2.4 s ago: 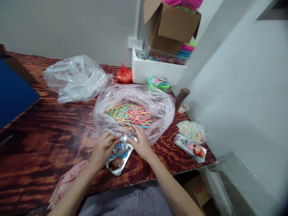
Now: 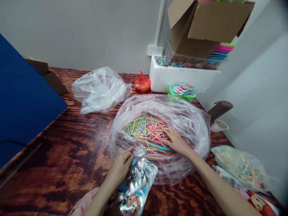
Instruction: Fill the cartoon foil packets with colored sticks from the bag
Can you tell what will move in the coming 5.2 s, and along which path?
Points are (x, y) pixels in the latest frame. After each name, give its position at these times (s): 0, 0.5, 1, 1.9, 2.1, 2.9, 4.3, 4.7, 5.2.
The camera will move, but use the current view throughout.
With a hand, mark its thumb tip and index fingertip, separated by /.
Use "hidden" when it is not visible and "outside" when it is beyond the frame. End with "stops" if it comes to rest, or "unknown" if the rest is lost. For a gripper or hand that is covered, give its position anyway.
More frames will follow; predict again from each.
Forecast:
cartoon foil packet: (131, 162) (128, 167) (129, 171) (139, 193) (133, 194) (177, 200) (138, 198) (139, 194) (137, 194)
bunch of mostly pink sticks: hidden hidden (169, 144) (172, 138) (170, 136) hidden (177, 205) stops
left hand: (133, 155)/(131, 164) (132, 163)/(133, 170) (133, 169)/(134, 169) (141, 181)/(141, 183) (135, 185)/(136, 187) (174, 189)/(177, 193) (141, 187)/(136, 191) (140, 190)/(137, 187) (135, 188)/(133, 192)
right hand: (163, 139)/(162, 130) (167, 139)/(166, 142) (164, 141)/(168, 144) (167, 143)/(165, 143) (165, 142)/(162, 141) unknown

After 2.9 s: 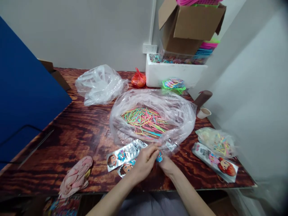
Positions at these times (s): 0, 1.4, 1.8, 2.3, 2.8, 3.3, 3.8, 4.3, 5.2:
cartoon foil packet: (158, 156) (132, 160) (133, 159) (132, 159) (131, 161) (131, 161) (131, 160) (132, 163) (130, 170)
bunch of mostly pink sticks: hidden (162, 165) (162, 165) (162, 164) (162, 164) (162, 164) (162, 164) (161, 163) (148, 145)
left hand: (156, 149)/(159, 153) (133, 150)/(130, 156) (133, 154)/(131, 154) (130, 153)/(129, 157) (130, 153)/(129, 156) (130, 154)/(128, 158) (130, 154)/(129, 157) (133, 157)/(133, 157) (133, 163)/(133, 170)

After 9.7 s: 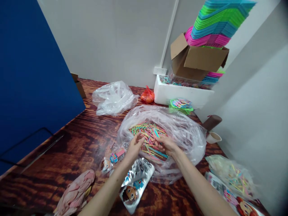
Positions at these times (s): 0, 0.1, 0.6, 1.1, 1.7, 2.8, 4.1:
cartoon foil packet: (130, 173) (130, 173) (130, 173) (130, 173) (128, 172) (135, 178) (113, 161)
bunch of teal and mixed sticks: (157, 136) (152, 140) (157, 138) (162, 169) (164, 190) (164, 157) (116, 159)
left hand: (144, 137)/(143, 134) (146, 132)/(146, 130) (146, 127)/(145, 123) (153, 158)/(156, 151) (137, 171)/(135, 159) (139, 167)/(141, 171) (115, 151)/(116, 153)
right hand: (153, 138)/(154, 141) (151, 142)/(151, 146) (153, 142)/(155, 144) (155, 173)/(155, 175) (159, 188)/(154, 192) (163, 152)/(161, 152) (145, 150)/(143, 148)

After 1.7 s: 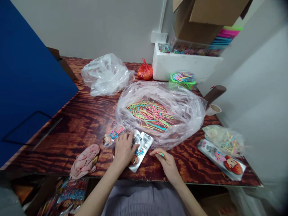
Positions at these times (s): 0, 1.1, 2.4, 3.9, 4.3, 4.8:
cartoon foil packet: (128, 144) (134, 148) (112, 136) stops
bunch of teal and mixed sticks: (161, 155) (161, 129) (115, 134) (114, 129) stops
bunch of yellow, green and pink sticks: hidden hidden hidden (161, 118) (158, 143) (161, 153)
left hand: (137, 143)/(134, 134) (137, 139)/(140, 142) (112, 127)/(114, 129) (135, 123)/(136, 119) (155, 130)/(158, 126) (155, 157)/(156, 142)
right hand: (156, 154)/(152, 157) (159, 125)/(158, 125) (142, 125)/(140, 123) (156, 117)/(158, 120) (151, 138)/(152, 140) (158, 152)/(157, 145)

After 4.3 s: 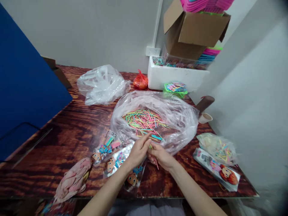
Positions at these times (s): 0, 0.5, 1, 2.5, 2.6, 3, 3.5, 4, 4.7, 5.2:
cartoon foil packet: (121, 159) (121, 159) (122, 158) (118, 160) (120, 160) (123, 162) (133, 169) (132, 178) (132, 177) (135, 173)
bunch of yellow, green and pink sticks: (154, 155) (157, 165) (157, 167) (149, 139) (150, 140) (159, 152) (160, 146) (149, 146) (149, 152) (143, 157)
left hand: (150, 141)/(153, 136) (150, 171)/(152, 154) (127, 154)/(125, 146) (122, 149)/(120, 154) (122, 151)/(120, 156) (123, 154)/(122, 158) (135, 161)/(135, 170) (134, 164)/(134, 173) (134, 163)/(134, 173) (134, 163)/(137, 169)
right hand: (146, 150)/(148, 151) (154, 165)/(153, 157) (152, 166)/(148, 167) (146, 135)/(147, 133) (145, 138)/(145, 135) (154, 153)/(151, 154) (160, 143)/(159, 143) (146, 141)/(145, 142) (146, 148)/(143, 150) (138, 155)/(135, 154)

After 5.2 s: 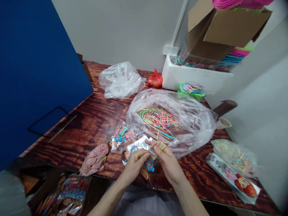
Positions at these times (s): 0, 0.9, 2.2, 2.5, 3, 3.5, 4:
cartoon foil packet: (150, 163) (124, 135) (124, 135) (123, 137) stops
bunch of yellow, green and pink sticks: (158, 150) (126, 132) stops
small clear bag of sticks: (234, 157) (234, 157) (231, 151) (227, 147) (239, 150) (244, 155) (247, 151)
left hand: (150, 154)/(151, 160) (122, 128)/(124, 129) (125, 133)/(126, 131) (133, 133)/(133, 131) (246, 160)/(238, 154) (237, 157)/(237, 151) (167, 142)/(167, 139)
right hand: (156, 146)/(152, 146) (152, 118)/(150, 120) (248, 164)/(246, 163) (240, 157)/(236, 155) (256, 157)/(253, 159) (271, 159)/(271, 154) (212, 130)/(210, 122)

